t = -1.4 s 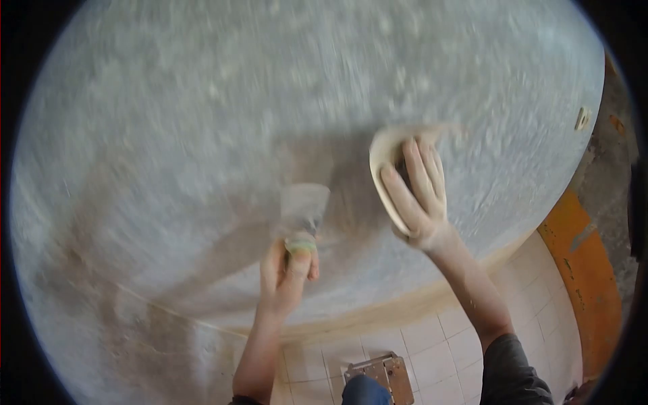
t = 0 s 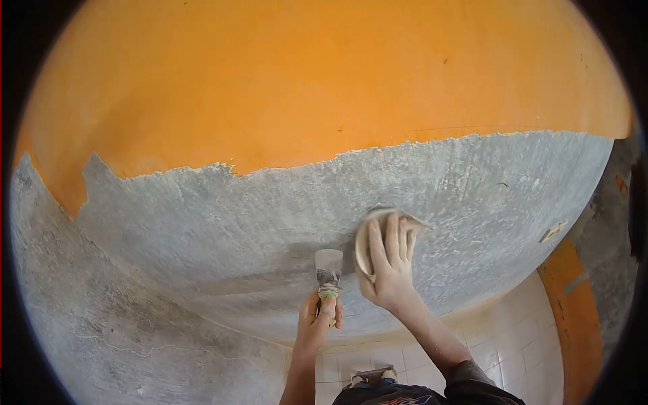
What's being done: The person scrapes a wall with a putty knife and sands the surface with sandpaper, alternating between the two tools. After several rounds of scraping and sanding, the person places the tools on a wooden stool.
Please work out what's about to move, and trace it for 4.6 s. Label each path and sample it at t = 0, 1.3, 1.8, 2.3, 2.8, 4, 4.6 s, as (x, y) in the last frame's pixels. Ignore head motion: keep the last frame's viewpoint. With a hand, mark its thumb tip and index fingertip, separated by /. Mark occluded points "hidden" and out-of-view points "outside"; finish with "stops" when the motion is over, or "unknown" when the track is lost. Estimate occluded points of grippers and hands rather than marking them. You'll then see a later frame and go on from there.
putty knife with green handle: (328, 283) (296, 283) (294, 284) (290, 295) (290, 294) (292, 294) (296, 293)
sheet of sandpaper: (385, 239) (363, 234) (328, 172) (333, 198) (313, 202) (329, 255) (373, 249)
left hand: (330, 298)/(338, 293) (284, 297)/(306, 308) (280, 296)/(304, 307) (277, 305)/(299, 318) (277, 304)/(299, 316) (279, 302)/(307, 310) (284, 303)/(310, 309)
right hand: (365, 261)/(375, 225) (329, 246)/(354, 218) (290, 216)/(303, 165) (301, 230)/(319, 187) (289, 232)/(299, 193) (308, 268)/(320, 237) (334, 257)/(366, 234)

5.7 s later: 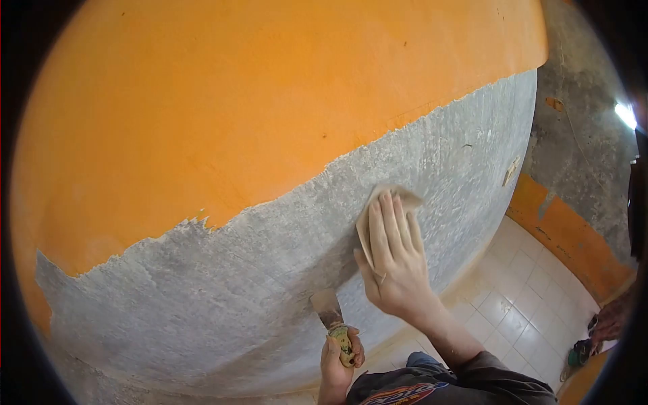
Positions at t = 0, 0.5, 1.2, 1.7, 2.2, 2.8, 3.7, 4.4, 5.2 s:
putty knife with green handle: (334, 323) (338, 322) (368, 265) (383, 260) (358, 292) (331, 325) (327, 324) (296, 343) (279, 356)
sheet of sandpaper: (384, 219) (387, 215) (397, 235) (411, 210) (392, 232) (385, 216) (374, 251) (315, 236) (257, 241)
left hand: (326, 339)/(354, 332) (331, 337)/(357, 330) (360, 284)/(388, 287) (385, 279)/(406, 277) (359, 308)/(383, 303) (324, 342)/(351, 336) (319, 340)/(345, 336) (292, 358)/(313, 353) (273, 370)/(294, 364)
right hand: (367, 254)/(375, 207) (373, 254)/(378, 204) (385, 271)/(387, 228) (397, 248)/(398, 203) (374, 265)/(378, 225) (365, 252)/(376, 207) (358, 279)/(364, 238) (308, 275)/(293, 230) (268, 288)/(235, 243)

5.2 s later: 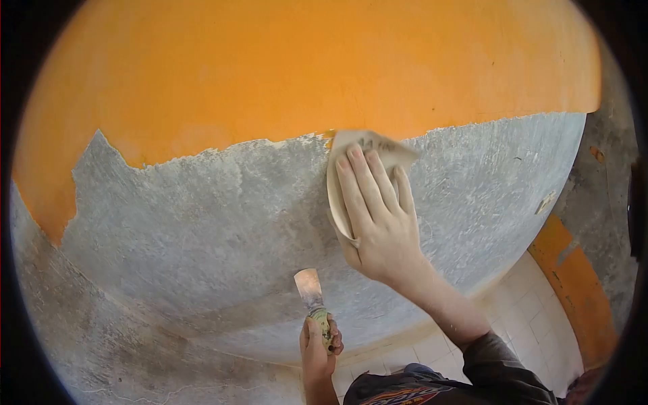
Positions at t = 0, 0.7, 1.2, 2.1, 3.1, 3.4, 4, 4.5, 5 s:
putty knife with green handle: (316, 307) (317, 308) (327, 302) (339, 304) (339, 304) (342, 306) (351, 305) (354, 303) (361, 299)
sheet of sandpaper: (362, 174) (358, 174) (362, 182) (337, 210) (315, 207) (331, 224) (330, 176) (439, 141) (420, 189)
left hand: (308, 319)/(328, 318) (310, 319)/(331, 319) (319, 314)/(342, 313) (328, 313)/(349, 311) (328, 311)/(351, 311) (331, 312)/(354, 311) (340, 312)/(363, 312) (354, 312)/(368, 311) (356, 308)/(373, 308)
right hand: (353, 222)/(347, 169) (343, 218)/(340, 165) (343, 220)/(346, 172) (333, 249)/(318, 201) (319, 250)/(294, 200) (325, 259)/(310, 211) (313, 225)/(315, 172) (395, 175)/(426, 129) (388, 221)/(409, 177)

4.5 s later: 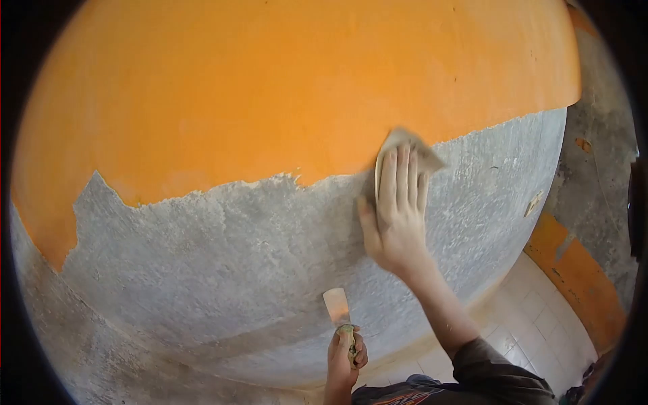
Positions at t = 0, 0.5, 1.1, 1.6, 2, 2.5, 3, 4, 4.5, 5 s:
putty knife with green handle: (342, 323) (348, 318) (352, 318) (351, 319) (354, 319) (358, 317) (361, 314) (384, 300) (401, 293) (404, 292)
sheet of sandpaper: (404, 166) (391, 212) (378, 207) (366, 202) (363, 209) (375, 208) (442, 186) (443, 165) (463, 171) (464, 188)
left hand: (343, 331)/(357, 329) (344, 327)/(362, 326) (351, 327)/(366, 326) (350, 328)/(365, 328) (351, 325)/(367, 326) (355, 325)/(371, 326) (358, 320)/(377, 323) (385, 306)/(401, 307) (402, 301)/(417, 300) (404, 299)/(418, 298)
right hand: (365, 202)/(390, 156) (364, 245)/(379, 203) unknown

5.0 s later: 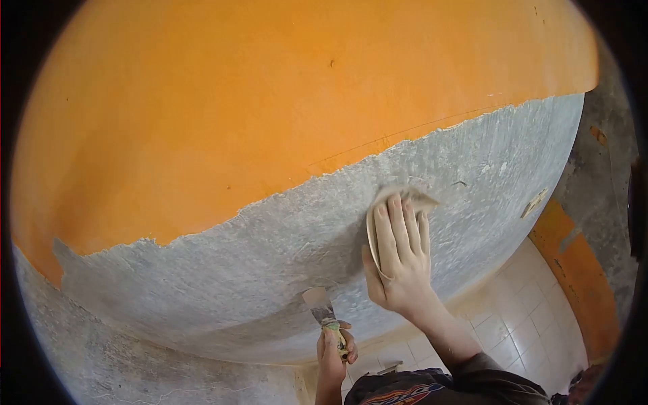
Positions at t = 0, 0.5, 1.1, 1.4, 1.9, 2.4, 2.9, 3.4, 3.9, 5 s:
putty knife with green handle: (328, 320) (328, 319) (329, 319) (330, 319) (319, 326) (296, 326) (278, 328) (279, 329) (285, 327) (292, 327)
sheet of sandpaper: (395, 222) (397, 215) (400, 206) (384, 239) (344, 231) (330, 227) (314, 225) (365, 265) (372, 278) (408, 248)
left hand: (323, 329)/(347, 327) (326, 328)/(348, 325) (326, 328)/(347, 325) (330, 333)/(344, 324) (320, 340)/(333, 333) (298, 340)/(310, 330) (279, 341)/(289, 332) (278, 341)/(290, 332) (283, 338)/(296, 331) (290, 339)/(307, 335)

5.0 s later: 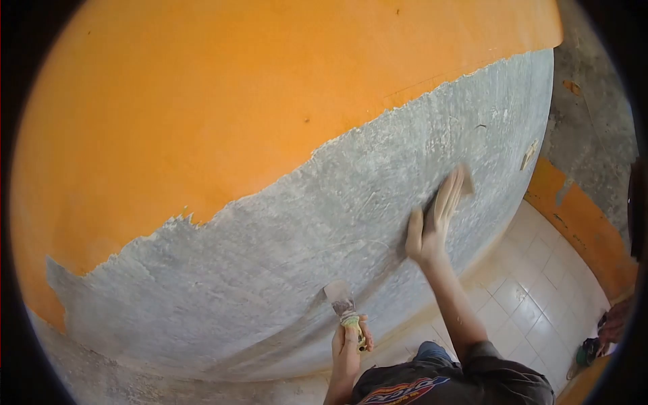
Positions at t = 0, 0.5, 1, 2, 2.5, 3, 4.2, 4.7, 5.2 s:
putty knife with green handle: (346, 313) (340, 317) (328, 321) (323, 321) stops
sheet of sandpaper: (453, 190) (425, 234) (421, 238) (364, 277) (351, 251) (362, 215) (372, 272) (373, 267) (357, 272)
left hand: (348, 325)/(363, 318) (337, 329)/(355, 321) (328, 336)/(346, 323) (325, 336)/(342, 325) (318, 336)/(336, 324) (319, 337)/(337, 325) (315, 337)/(333, 325) (317, 335)/(336, 323) (319, 334)/(337, 322)
right hand: (414, 210)/(452, 176) (388, 252)/(418, 224) (391, 249)/(413, 221) (343, 298)/(348, 270) (324, 280)/(327, 242) (326, 253)/(339, 204) (345, 297)/(353, 268) (344, 297)/(354, 264) (330, 298)/(334, 270)

